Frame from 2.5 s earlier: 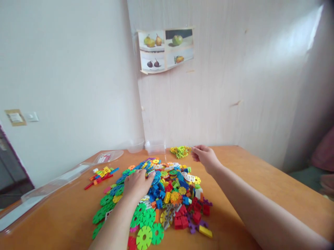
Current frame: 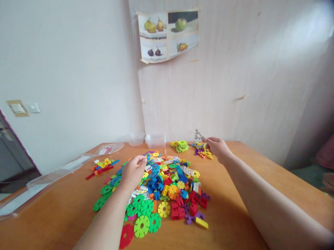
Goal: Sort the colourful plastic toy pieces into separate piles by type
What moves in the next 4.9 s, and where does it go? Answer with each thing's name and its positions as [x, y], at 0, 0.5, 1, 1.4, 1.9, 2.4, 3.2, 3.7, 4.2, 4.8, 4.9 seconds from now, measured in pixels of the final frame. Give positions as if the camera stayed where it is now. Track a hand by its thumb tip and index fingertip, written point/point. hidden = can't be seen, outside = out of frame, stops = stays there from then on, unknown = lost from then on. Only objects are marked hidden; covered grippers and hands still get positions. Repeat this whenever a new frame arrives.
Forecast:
grey branched connector piece: [199, 136] [211, 152] hidden hidden hidden hidden hidden hidden hidden hidden hidden
small red building piece: hidden hidden hidden [166, 177] [167, 182] [131, 157] [101, 164] [100, 164] hidden hidden hidden
left hand: [146, 159]/[147, 159] [146, 159]/[147, 160] [154, 162]/[153, 161] [168, 180]/[173, 176] [168, 184]/[171, 181] [134, 158]/[133, 155] [96, 161]/[99, 160] [98, 161]/[97, 162] [117, 154]/[117, 155] [154, 182]/[154, 167] [152, 177]/[154, 168]
right hand: [202, 140]/[204, 146] [209, 151]/[211, 154] unknown

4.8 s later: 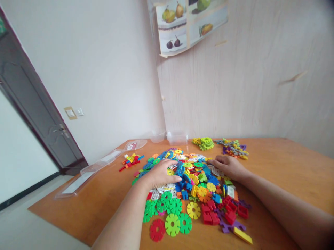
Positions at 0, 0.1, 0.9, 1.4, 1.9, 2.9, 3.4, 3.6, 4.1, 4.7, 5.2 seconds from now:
purple branched connector piece: [232, 226] [232, 226] [232, 226] [232, 226] [232, 226] [224, 182] [218, 195] [219, 201] [214, 189] [217, 197] [220, 205]
left hand: [180, 179]/[179, 163] [178, 174]/[179, 165] [183, 178]/[187, 173] [172, 163]/[174, 161] [231, 236]/[229, 187] [211, 186]/[210, 183] [202, 177]/[204, 174] [226, 207]/[225, 189] [208, 189]/[207, 186] [191, 172]/[191, 176] [204, 193]/[201, 162]
right hand: [210, 161]/[219, 169] [210, 161]/[219, 169] [210, 161]/[218, 169] [210, 161]/[218, 168] [210, 160]/[219, 168] [210, 160]/[218, 167] [210, 160]/[217, 167] [211, 161]/[217, 167] [222, 180]/[225, 181] [220, 199]/[212, 181] [207, 175]/[196, 170]

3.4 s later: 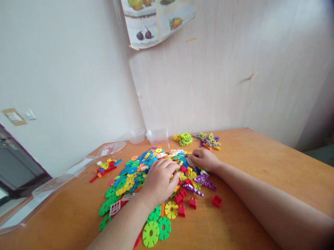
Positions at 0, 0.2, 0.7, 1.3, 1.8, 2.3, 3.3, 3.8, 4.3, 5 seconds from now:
lime green square frame piece: hidden hidden hidden hidden hidden hidden [166, 167] [166, 170] [182, 134] [187, 134]
purple branched connector piece: [194, 190] [196, 195] [191, 185] [194, 192] [196, 199] stops
purple branched connector piece: hidden hidden hidden hidden hidden [161, 167] [147, 162] [150, 162] stops
left hand: [179, 175]/[182, 171] [201, 200]/[201, 183] [185, 186]/[185, 183] [169, 171]/[170, 176] [182, 190]/[178, 160] [162, 170]/[162, 169] [146, 163]/[149, 161] [149, 164]/[152, 161] stops
right hand: [189, 156]/[195, 162] [189, 156]/[195, 161] [198, 174]/[201, 174] [197, 193]/[190, 177] [184, 171]/[175, 168] [183, 163]/[178, 159] [176, 175]/[169, 159] [172, 177]/[165, 163] [181, 136]/[186, 135] [185, 135]/[191, 131]

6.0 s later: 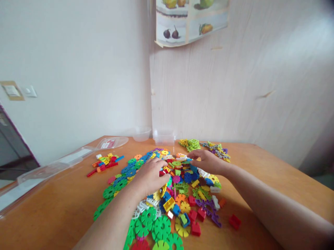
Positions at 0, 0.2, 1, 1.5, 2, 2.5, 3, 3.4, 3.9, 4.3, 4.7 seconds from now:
lime green square frame piece: [181, 188] [181, 188] [178, 185] [176, 164] [171, 163] [173, 168] [174, 169] [193, 145] [192, 143] hidden hidden
left hand: [168, 175]/[169, 168] [165, 172]/[168, 170] [168, 169]/[169, 171] [174, 165]/[176, 166] [167, 165]/[173, 158] [169, 166]/[177, 158] [166, 163]/[171, 157] [162, 164]/[167, 162] [163, 166]/[167, 164] [164, 166]/[168, 166] [165, 166]/[168, 167]
right hand: [192, 162]/[188, 159] [194, 171]/[191, 172] [190, 187]/[190, 185] [183, 169]/[185, 169] [178, 170]/[176, 165] [178, 180]/[174, 165] [179, 181]/[176, 168] [189, 150]/[188, 143] [186, 146]/[182, 135] stops

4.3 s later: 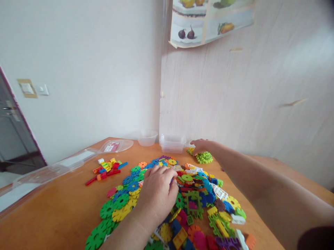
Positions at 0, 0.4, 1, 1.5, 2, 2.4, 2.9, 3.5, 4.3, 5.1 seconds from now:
lime green square frame piece: [193, 205] [193, 205] [193, 205] [193, 205] [193, 205] [193, 205] [194, 203] [201, 158] [195, 146] [196, 152]
yellow branched connector piece: [190, 150] [191, 149] [203, 138] [228, 154] [231, 155] hidden hidden hidden hidden hidden
right hand: [195, 156]/[190, 144] [194, 155]/[190, 145] [200, 142]/[200, 133] [231, 158]/[228, 151] [232, 162]/[233, 157] [225, 155]/[224, 152] [197, 204]/[191, 193] [206, 158]/[205, 159] [196, 144]/[196, 144] [199, 146]/[197, 146]

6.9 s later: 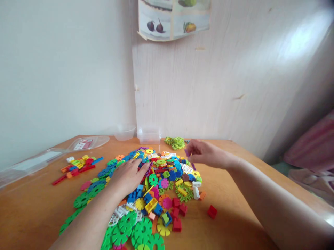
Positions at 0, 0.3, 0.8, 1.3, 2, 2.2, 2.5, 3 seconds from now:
purple branched connector piece: [190, 154] [200, 141] [202, 146] [200, 149] [200, 149] [200, 149] [200, 149] hidden
lime green square frame piece: [184, 193] [184, 193] [184, 193] [184, 193] [184, 193] [182, 194] [183, 179] [181, 158]
left hand: [149, 164]/[142, 161] [148, 164]/[142, 162] [148, 164]/[143, 162] [148, 164]/[146, 164] [153, 166]/[154, 166] [154, 167]/[156, 168] stops
right hand: [190, 161]/[189, 155] [200, 137]/[204, 137] [205, 143]/[207, 144] [200, 144]/[200, 145] [193, 202]/[188, 191] [193, 198]/[189, 191] [192, 186]/[193, 190] [189, 160]/[192, 163]

